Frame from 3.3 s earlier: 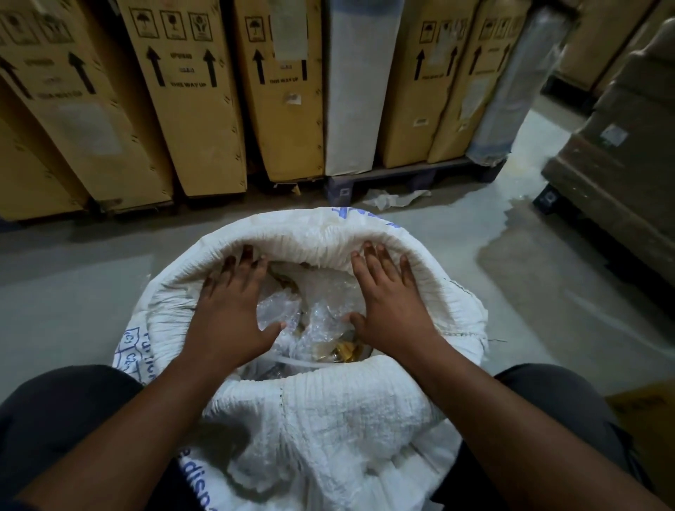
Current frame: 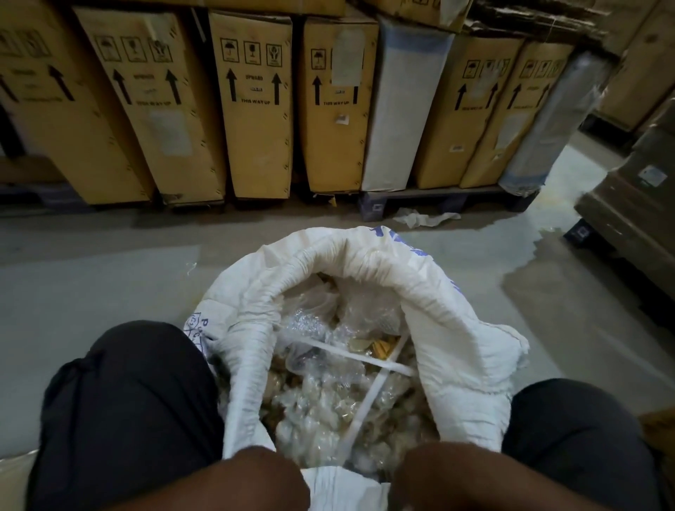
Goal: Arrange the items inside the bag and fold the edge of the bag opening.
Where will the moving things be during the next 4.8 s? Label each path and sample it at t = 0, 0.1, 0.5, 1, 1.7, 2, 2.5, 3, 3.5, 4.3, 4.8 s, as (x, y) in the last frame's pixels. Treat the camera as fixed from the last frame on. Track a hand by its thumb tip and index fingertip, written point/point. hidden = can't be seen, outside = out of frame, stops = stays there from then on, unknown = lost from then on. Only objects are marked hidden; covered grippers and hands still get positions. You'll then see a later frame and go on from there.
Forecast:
white woven sack: hidden (349, 370) (351, 391) (344, 354) (347, 346) (348, 338) (347, 327) (355, 327) (354, 315) (351, 295) (349, 311)

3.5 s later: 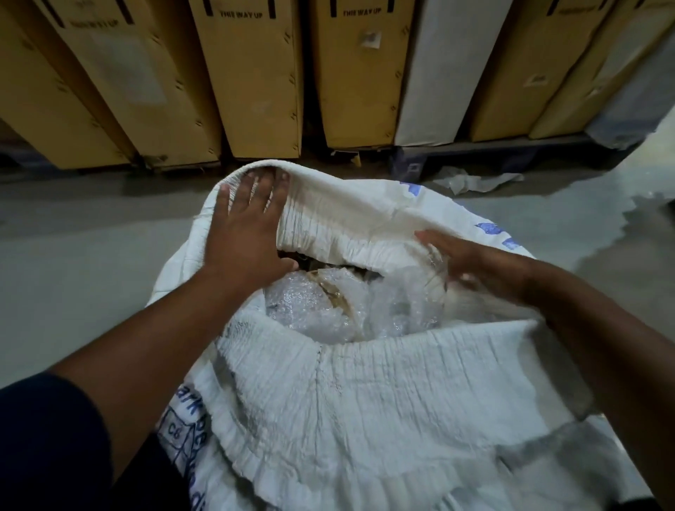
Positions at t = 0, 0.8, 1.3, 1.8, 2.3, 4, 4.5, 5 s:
white woven sack: (374, 363) (372, 326) (369, 336) (366, 361) (368, 466) (361, 460) (372, 431) (360, 413)
left hand: (298, 260)/(278, 169) (268, 207)/(273, 140) (286, 255)/(293, 211) (323, 296)/(323, 214) (277, 439)/(284, 330) (280, 441)/(251, 327) (224, 493)/(244, 406) (265, 439)/(265, 421)
right hand: (429, 273)/(408, 239) (445, 231)/(480, 176) (426, 255)/(443, 228) (400, 330)/(397, 248) (462, 503)/(444, 366) (451, 457)/(467, 344) outside/(447, 404) outside/(421, 421)

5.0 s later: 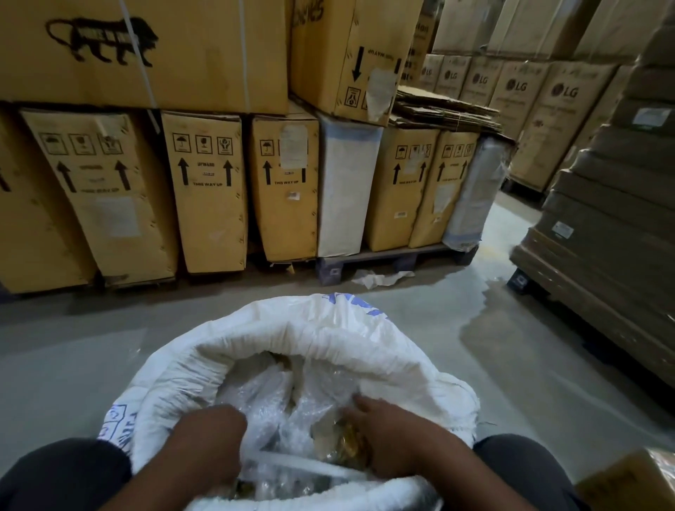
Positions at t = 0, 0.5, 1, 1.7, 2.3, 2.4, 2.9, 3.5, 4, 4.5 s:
white woven sack: (301, 411) (297, 451) (297, 420) (296, 456) (298, 441) (301, 438) (302, 433) (298, 431) (297, 425) (299, 425)
left hand: (238, 442)/(236, 435) (250, 349)/(208, 299) (245, 368)/(233, 321) (255, 453)/(259, 384) (268, 369)/(248, 330) (270, 371)/(251, 331) (270, 373)/(250, 325) (268, 376)/(248, 324) (257, 364)/(229, 311) (265, 371)/(251, 337)
right hand: (361, 459)/(338, 409) (369, 345)/(381, 291) (367, 363)/(372, 332) (329, 469)/(304, 387) (351, 350)/(352, 331) (348, 356)/(349, 328) (330, 367)/(335, 315) (331, 365)/(336, 314) (347, 347)/(350, 322) (348, 348)/(352, 333)

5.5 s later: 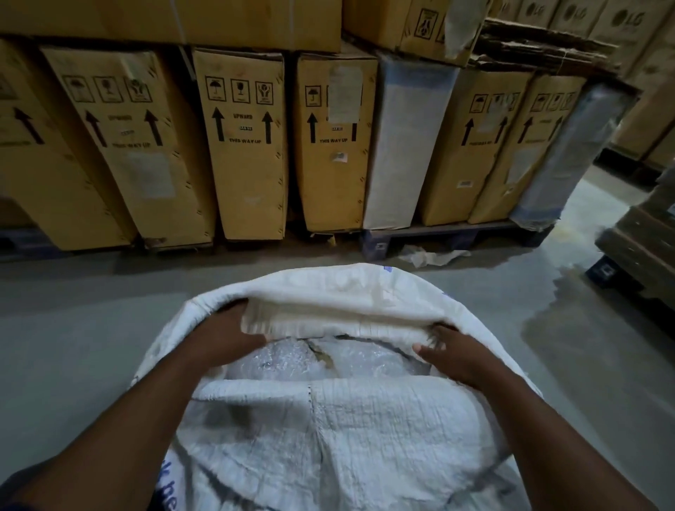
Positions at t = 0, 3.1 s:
white woven sack: (343, 400) (349, 436)
left hand: (264, 339)/(253, 302) (292, 493)/(292, 474)
right hand: (414, 344)/(430, 322) (426, 478)/(413, 429)

